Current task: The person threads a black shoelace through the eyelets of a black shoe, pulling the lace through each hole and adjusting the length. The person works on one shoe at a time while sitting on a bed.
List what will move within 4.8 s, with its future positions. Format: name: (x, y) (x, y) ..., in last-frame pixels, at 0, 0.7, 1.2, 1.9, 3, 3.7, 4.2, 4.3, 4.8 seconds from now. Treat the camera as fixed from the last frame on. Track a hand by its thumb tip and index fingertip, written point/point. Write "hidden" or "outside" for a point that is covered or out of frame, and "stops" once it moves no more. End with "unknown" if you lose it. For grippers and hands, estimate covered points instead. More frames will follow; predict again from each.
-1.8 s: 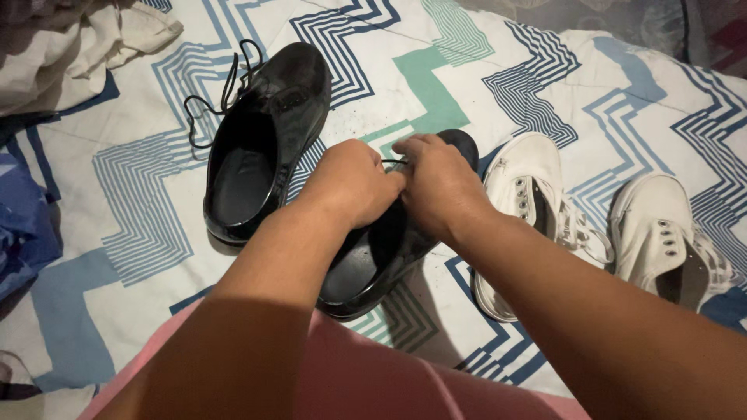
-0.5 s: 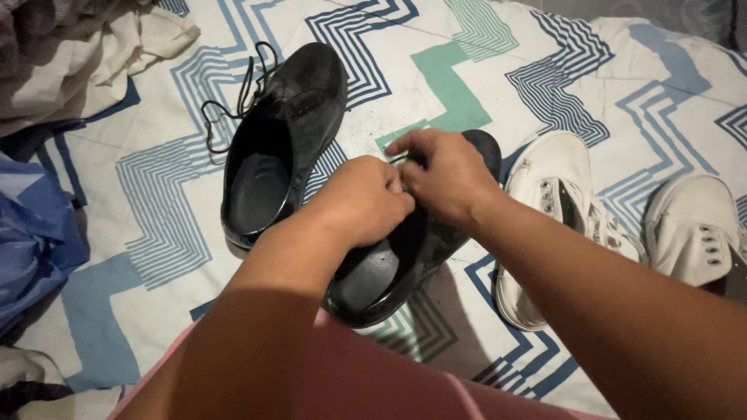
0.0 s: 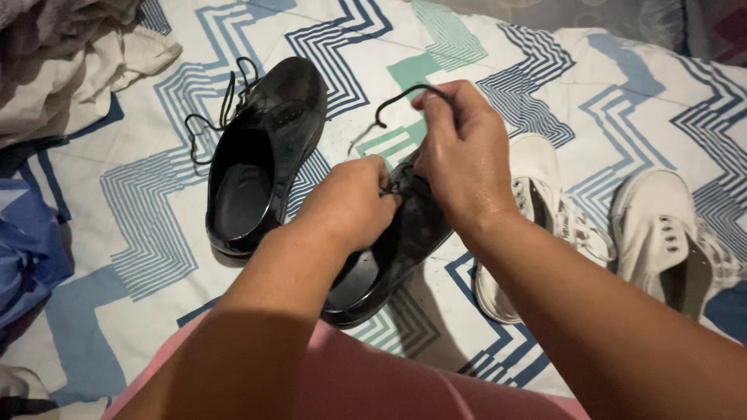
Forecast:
black shoe: (399, 230) (422, 246) (418, 245) (400, 246) (400, 246) (408, 258) (415, 242) (417, 241) (443, 205)
black shoelace: (411, 91) (472, 115) (495, 164) (449, 144) (413, 164) (428, 195) (426, 196) (427, 195) (350, 223)
left hand: (395, 204)/(382, 189) (437, 148)/(434, 146) (435, 202)/(418, 196) (438, 191)/(435, 195) (412, 143)/(411, 148) (421, 211)/(423, 187) (407, 198)/(408, 189) (410, 195)/(411, 190) (431, 213)/(425, 203)
right hand: (428, 97)/(416, 109) (475, 132)/(458, 151) (526, 136)/(499, 146) (447, 154)/(425, 155) (410, 205)/(400, 196) (410, 200)/(412, 188) (426, 202)/(459, 194) (429, 201)/(450, 213) (446, 195)/(458, 235)

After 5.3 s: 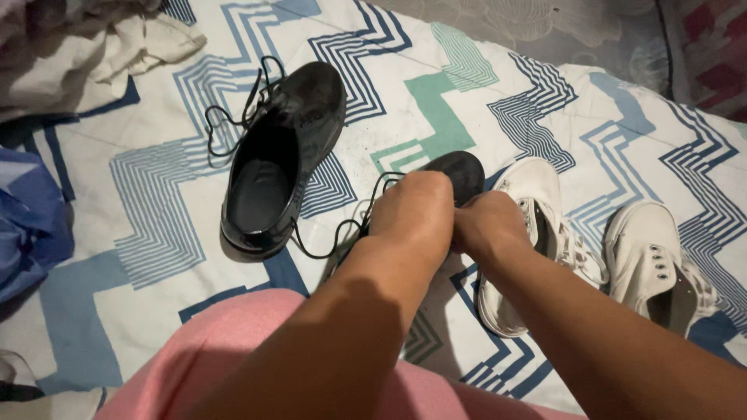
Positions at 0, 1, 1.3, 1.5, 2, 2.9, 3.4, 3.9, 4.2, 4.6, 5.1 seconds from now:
black shoe: (453, 192) (413, 213) (412, 214) (412, 216) (413, 216) (409, 214) (411, 226) (404, 228) (411, 235) stops
black shoelace: (360, 219) (369, 198) (369, 196) (369, 196) (370, 197) (368, 198) (371, 206) (393, 206) (479, 234) (490, 247) (478, 228)
left hand: (435, 215)/(433, 211) (435, 201)/(434, 201) (438, 207)/(435, 207) (439, 209)/(438, 206) (437, 205)/(434, 206) (451, 196)/(445, 207) (455, 218)/(455, 212) (450, 237)/(455, 232) (482, 231)/(468, 231) (516, 265)/(507, 254) (460, 271)/(470, 224)
right hand: (441, 218)/(457, 241) (451, 206)/(456, 220) (451, 200)/(452, 216) (453, 204)/(453, 221) (452, 199)/(456, 214) (459, 211)/(454, 218) (506, 186)/(492, 200) (491, 176)/(497, 194) (500, 197)/(495, 211) (471, 225)/(469, 233) (486, 225)/(482, 245)

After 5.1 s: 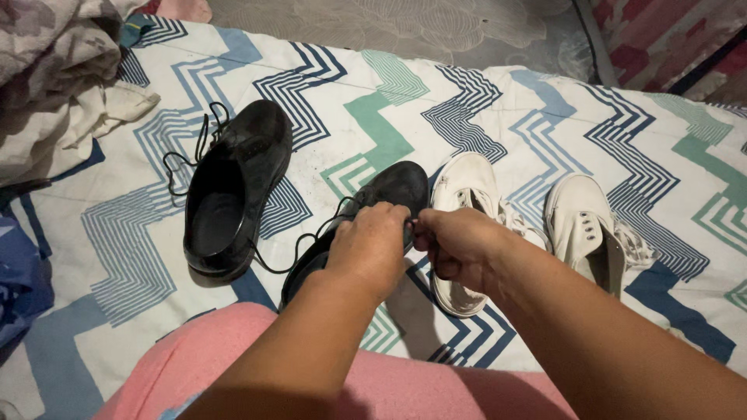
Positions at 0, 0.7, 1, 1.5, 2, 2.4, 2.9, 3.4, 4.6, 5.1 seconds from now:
black shoe: (350, 233) (355, 234) (354, 233) (353, 229) (360, 229) (375, 232) (378, 234) (372, 247) (351, 243) (345, 239)
black shoelace: (413, 222) (424, 229) (420, 224) (425, 217) (398, 208) (395, 204) (388, 206) (368, 205) (342, 187) (334, 182)
left hand: (401, 262)/(405, 219) (385, 223)/(382, 214) (401, 222)/(378, 213) (401, 206)/(385, 227) (362, 209)/(359, 187) (357, 228)/(353, 204) (358, 226)/(356, 205) (351, 213)/(351, 201) (341, 190)/(337, 186) (338, 183)/(334, 185)
right hand: (422, 218)/(419, 236) (434, 207)/(416, 213) (432, 204)/(417, 209) (432, 194)/(416, 203) (407, 184)/(413, 189) (422, 190)/(402, 166) (407, 170)/(394, 151) (368, 183)/(364, 187) (344, 188)/(349, 192) (340, 187)/(348, 192)

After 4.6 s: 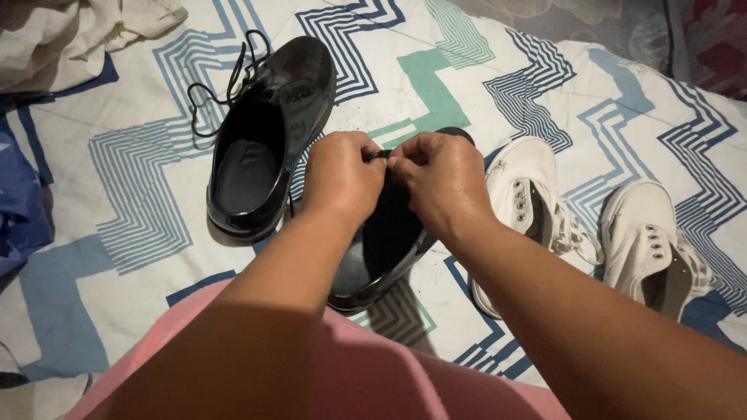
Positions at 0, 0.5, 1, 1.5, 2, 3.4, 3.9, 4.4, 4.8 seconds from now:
black shoelace: (386, 157) (379, 150) (378, 153) (380, 155) (371, 164) (371, 146) (358, 179) (381, 179) (477, 124)
left hand: (383, 160)/(377, 155) (379, 151)/(372, 152) (376, 150)/(371, 148) (376, 155)/(371, 151) (380, 145)/(378, 152) (359, 114)/(365, 129) (357, 130)/(349, 137) (343, 153)/(334, 148) (376, 170)/(381, 168)
right hand: (392, 161)/(395, 165) (386, 158)/(392, 164) (381, 159)/(387, 170) (382, 161)/(390, 174) (383, 156)/(390, 168) (400, 173)/(388, 156) (402, 189)/(379, 187) (417, 133)/(414, 137) (504, 116)/(485, 121)

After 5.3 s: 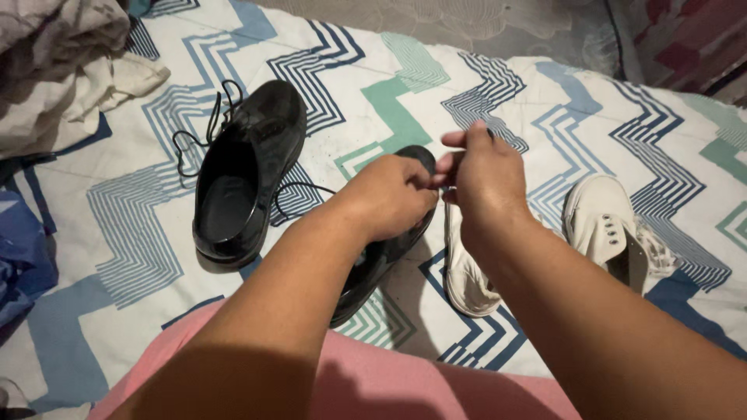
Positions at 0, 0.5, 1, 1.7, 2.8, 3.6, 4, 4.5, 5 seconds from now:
black shoe: (379, 247) (379, 247) (379, 247) (379, 247) (375, 238) (378, 240) (392, 247) (385, 223) (385, 222)
black shoelace: (438, 175) (432, 187) (431, 149) (397, 171) (379, 201) (391, 204) (414, 205) (415, 209) (411, 216)
left hand: (434, 198)/(429, 199) (412, 166)/(394, 166) (423, 167)/(416, 148) (393, 181)/(387, 175) (371, 190)/(366, 191) (380, 179)/(376, 180) (405, 206)/(398, 195) (399, 210)/(400, 198) (397, 218)/(397, 209)
right hand: (479, 129)/(448, 145) (462, 175)/(446, 176) (429, 134)/(391, 153) (402, 167)/(395, 172) (383, 211)/(387, 212) (398, 214)/(404, 213) (412, 227)/(419, 224) (409, 214)/(415, 229) (412, 206)/(407, 224)

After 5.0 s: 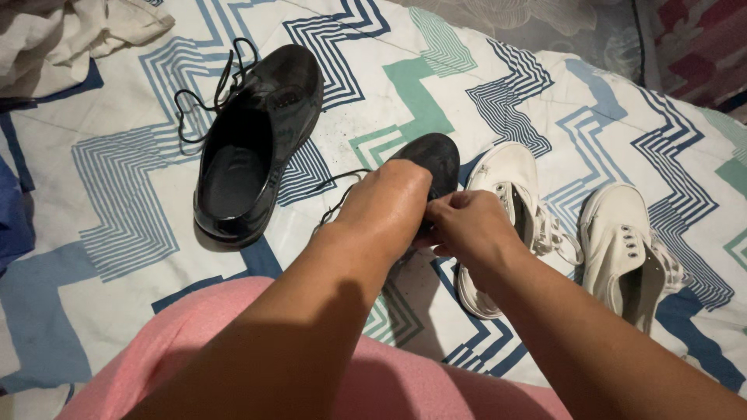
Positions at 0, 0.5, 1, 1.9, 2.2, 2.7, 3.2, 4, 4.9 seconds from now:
black shoe: (397, 216) (397, 214) (395, 211) (398, 216) (390, 219) (395, 229) (401, 227) (400, 230) (407, 237)
black shoelace: (426, 212) (430, 208) (425, 201) (457, 195) (444, 220) (477, 234) (456, 230) (445, 234) (439, 232)
left hand: (411, 214)/(411, 204) (410, 216)/(409, 204) (417, 212)/(406, 205) (433, 208)/(421, 203) (418, 210)/(430, 204) (478, 216)/(468, 215) (415, 220)/(432, 203) (377, 198)/(373, 187) (399, 201)/(403, 176)
right hand: (427, 203)/(419, 220) (428, 196)/(418, 220) (426, 195)/(417, 215) (490, 188)/(468, 190) (473, 175)/(467, 186) (460, 205)/(458, 234) (451, 209)/(447, 228) (452, 206)/(448, 226) (458, 151)/(467, 169)

